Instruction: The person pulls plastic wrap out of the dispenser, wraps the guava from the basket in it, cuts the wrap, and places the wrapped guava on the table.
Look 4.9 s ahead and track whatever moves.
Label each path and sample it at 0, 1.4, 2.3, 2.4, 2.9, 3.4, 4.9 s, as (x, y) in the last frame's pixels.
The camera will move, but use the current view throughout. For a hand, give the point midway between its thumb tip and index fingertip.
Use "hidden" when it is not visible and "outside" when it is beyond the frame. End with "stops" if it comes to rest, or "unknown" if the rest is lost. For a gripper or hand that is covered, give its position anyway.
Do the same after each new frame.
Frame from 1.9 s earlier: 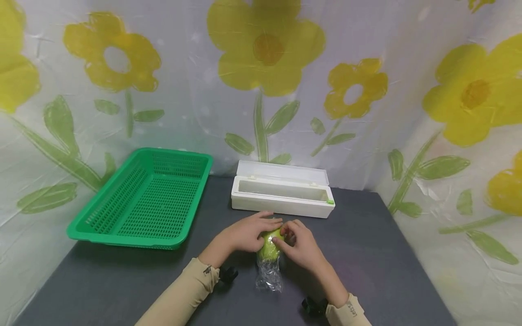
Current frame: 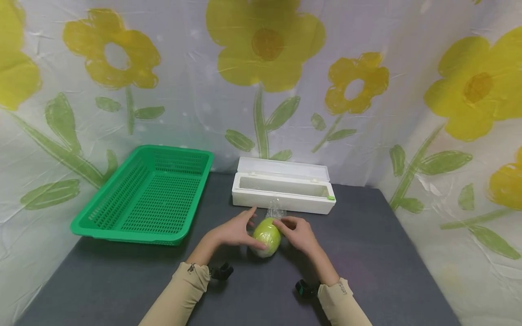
left hand: (257, 223) (265, 231) stops

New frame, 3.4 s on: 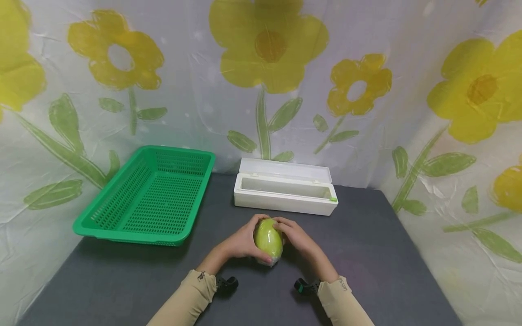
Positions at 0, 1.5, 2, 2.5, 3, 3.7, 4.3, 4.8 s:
right hand: (267, 222) (266, 222) (266, 236) (263, 236) (262, 237) (263, 227) (265, 227) (263, 233)

